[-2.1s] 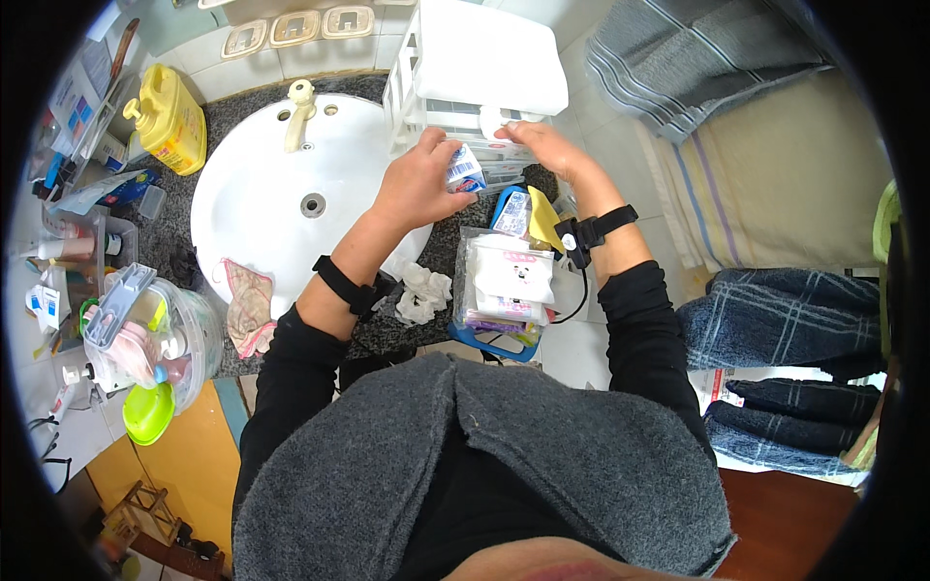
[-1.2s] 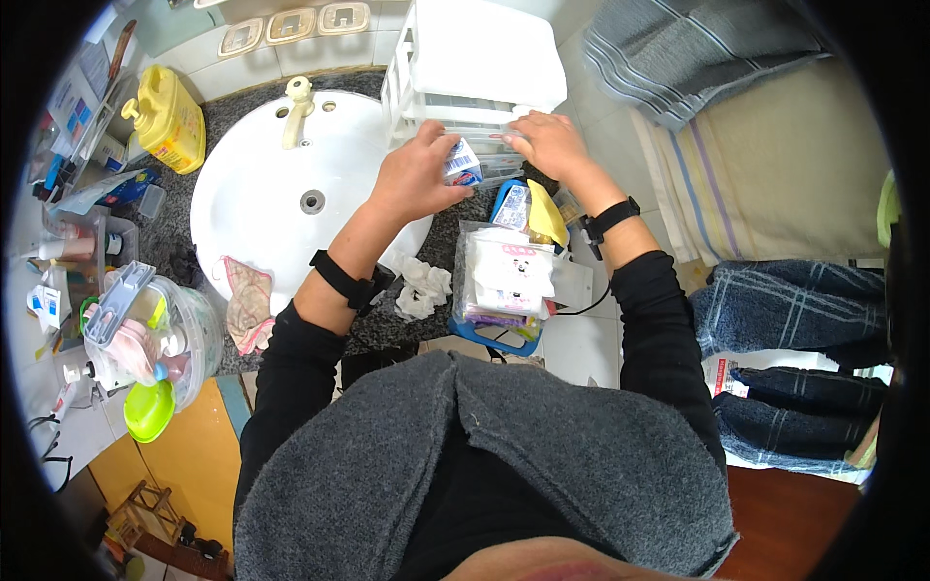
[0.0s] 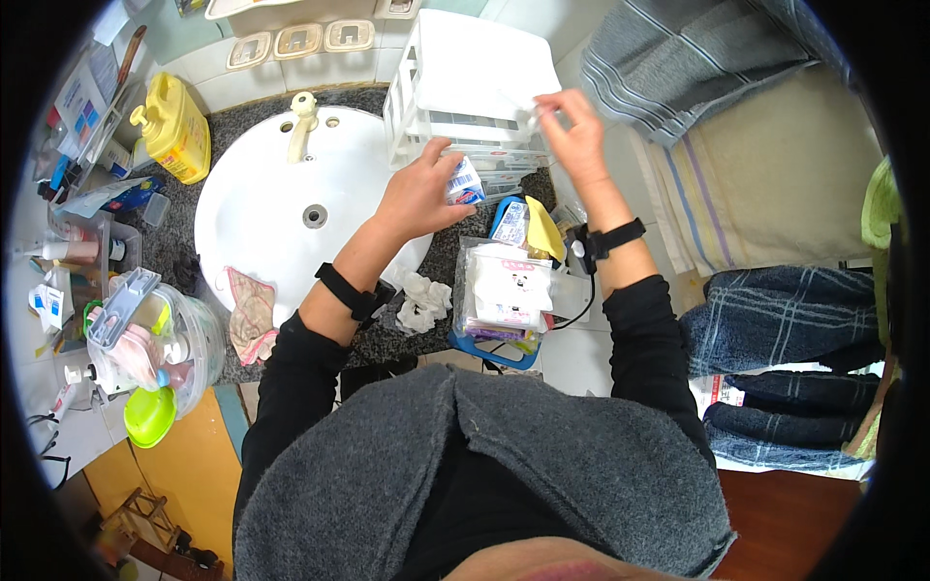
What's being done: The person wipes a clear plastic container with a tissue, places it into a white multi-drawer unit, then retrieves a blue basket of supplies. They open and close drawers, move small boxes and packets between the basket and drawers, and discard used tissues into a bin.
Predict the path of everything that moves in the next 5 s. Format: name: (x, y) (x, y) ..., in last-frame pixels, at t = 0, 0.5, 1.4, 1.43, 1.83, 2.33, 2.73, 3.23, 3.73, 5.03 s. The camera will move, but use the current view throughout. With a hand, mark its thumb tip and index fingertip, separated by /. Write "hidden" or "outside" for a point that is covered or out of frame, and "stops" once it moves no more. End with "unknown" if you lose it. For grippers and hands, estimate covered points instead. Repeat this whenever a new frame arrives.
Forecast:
blue and white soap box: (465, 182) (444, 132) (459, 134) (458, 134) (459, 133) (373, 172) (383, 333) (285, 415) (291, 388) (466, 266)
crumpled white tissue: (536, 116) (533, 114) (538, 105) (538, 105) (498, 100) (554, 102) (456, 232) (319, 372) (309, 419) (575, 264)
left hand: (468, 210)/(460, 160) (443, 161)/(440, 113) (458, 159)/(453, 111) (457, 158)/(452, 111) (457, 157)/(452, 110) (401, 190)/(377, 143) (378, 347)/(386, 278) (229, 400)/(280, 369) (255, 362)/(294, 348) (474, 258)/(477, 242)
right hand: (536, 117)/(534, 99) (538, 123)/(534, 98) (536, 106)/(529, 102) (537, 101)/(531, 98) (510, 93)/(498, 87) (568, 99)/(559, 79) (467, 214)/(446, 208) (304, 371)/(288, 347) (328, 426)/(310, 425) (558, 262)/(567, 243)

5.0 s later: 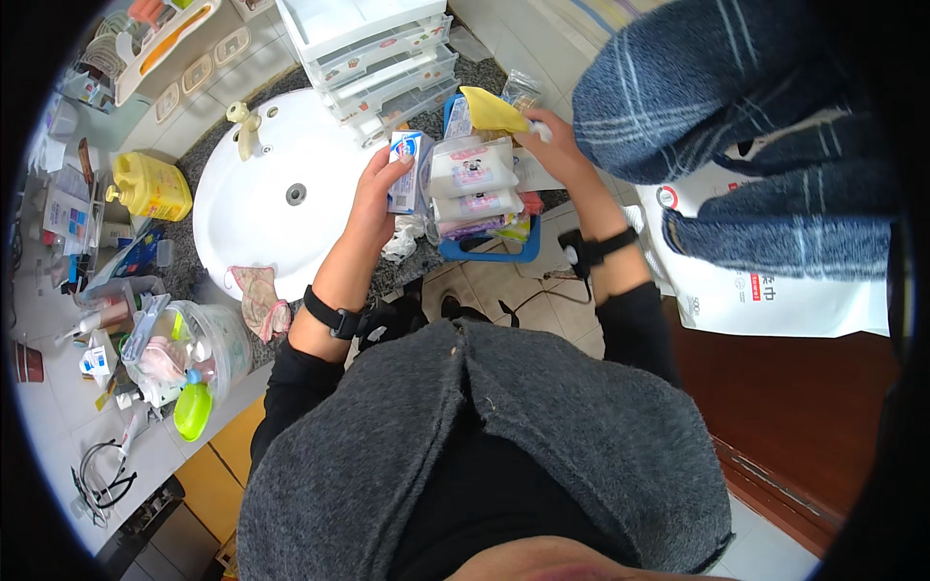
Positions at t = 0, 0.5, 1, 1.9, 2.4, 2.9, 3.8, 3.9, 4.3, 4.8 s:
blue and white soap box: (408, 170) (408, 124) (421, 138) (353, 7) (343, 22) stops
crumpled white tissue: (541, 131) (569, 107) (533, 124) (397, 40) (433, 46) (436, 53) (444, 68) (466, 44) (499, 73) (516, 100)
yellow cloth: (494, 110) (537, 79) (491, 111) (453, 96) (453, 96) (491, 111) (465, 111) stops
pink and white soap box: (459, 118) (459, 118) (459, 118) (459, 118) (459, 118) (473, 115) (456, 98) (463, 92) (469, 103) (476, 102)
left hand: (408, 158)/(414, 145) (407, 111)/(413, 102) (395, 122)/(432, 123) (395, 108)/(412, 106) (414, 128)/(424, 122) (484, 130)/(458, 117) (440, 85)/(476, 88) (434, 93)/(474, 95) (435, 106)/(475, 107) (454, 99)/(473, 99)
right hand: (520, 135)/(524, 114) (547, 97)/(557, 92) (506, 123)/(514, 99) (372, 9)/(379, 5) (409, 16)/(408, 17) (500, 122)/(510, 103) (455, 62)/(440, 40) (473, 44)/(455, 36) (515, 61)/(488, 62) (516, 74)/(499, 88)

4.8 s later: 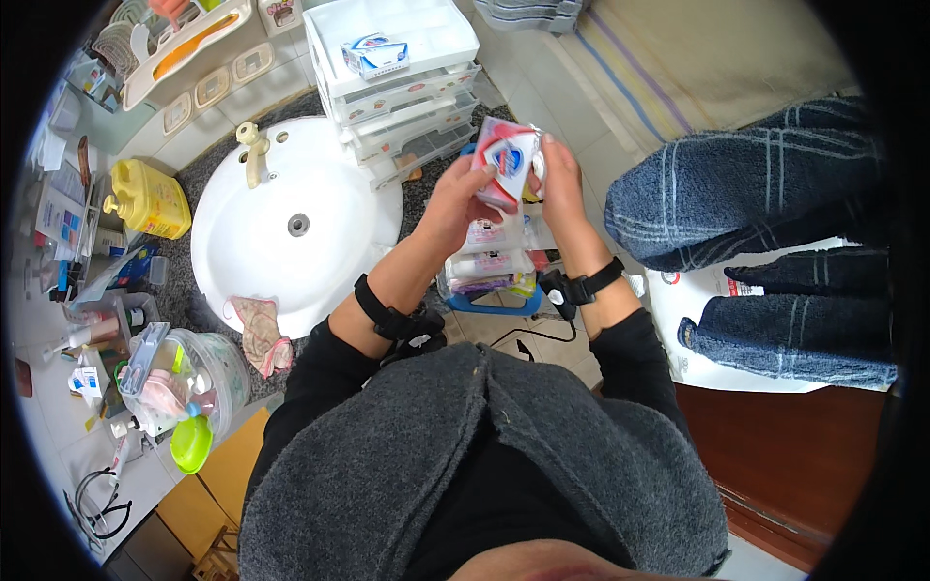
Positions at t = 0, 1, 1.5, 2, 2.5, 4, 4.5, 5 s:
crumpled white tissue: (539, 163) (574, 211) (553, 208) (547, 216) (552, 225) (524, 195) (443, 130) (434, 124)
pink and white soap box: (504, 164) (548, 164) (533, 173) (514, 173) (521, 179) (480, 155) (311, 136) (340, 79)
clear plastic drawer: (421, 155) (421, 155) (421, 155) (421, 155) (428, 151) (398, 155) (392, 140) (392, 140)
left hand: (486, 160)/(500, 159) (460, 174)/(461, 166) (443, 169)/(447, 162) (408, 195)/(408, 177) (389, 176)/(397, 167) (448, 144)/(445, 138) (308, 121)/(298, 113) (350, 66)/(346, 56)
right hand: (543, 137)/(523, 148) (568, 182)/(559, 192) (548, 184)/(537, 193) (535, 187)/(522, 179) (542, 196)/(528, 189) (501, 168)/(492, 162) (442, 116)/(438, 113) (458, 100)/(443, 91)

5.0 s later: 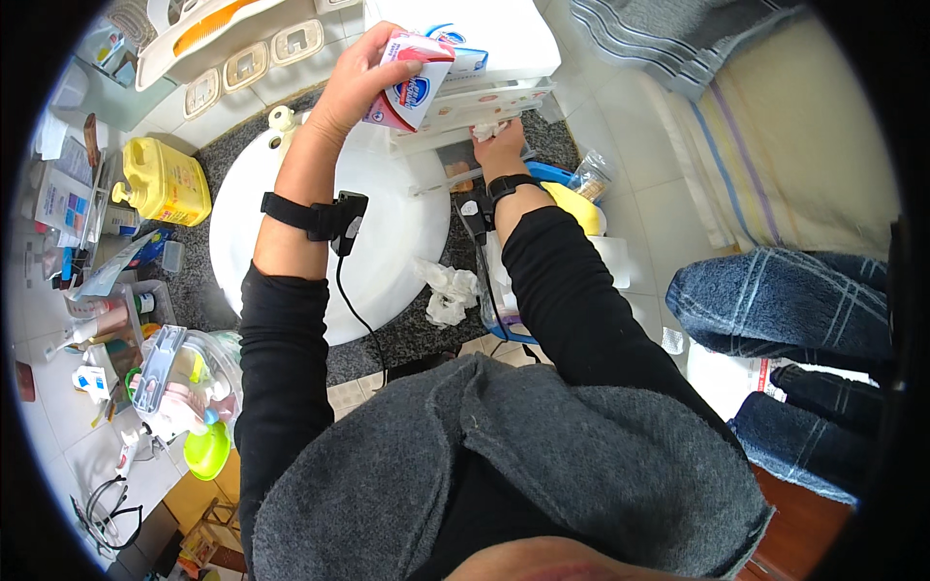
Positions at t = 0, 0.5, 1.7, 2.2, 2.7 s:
crumpled white tissue: (487, 129) hidden (467, 136) (479, 130) (446, 137)
right hand: (516, 109)/(499, 95) (491, 119)/(463, 101) (476, 118)/(476, 113) (489, 109)/(492, 102) (454, 111)/(449, 107)

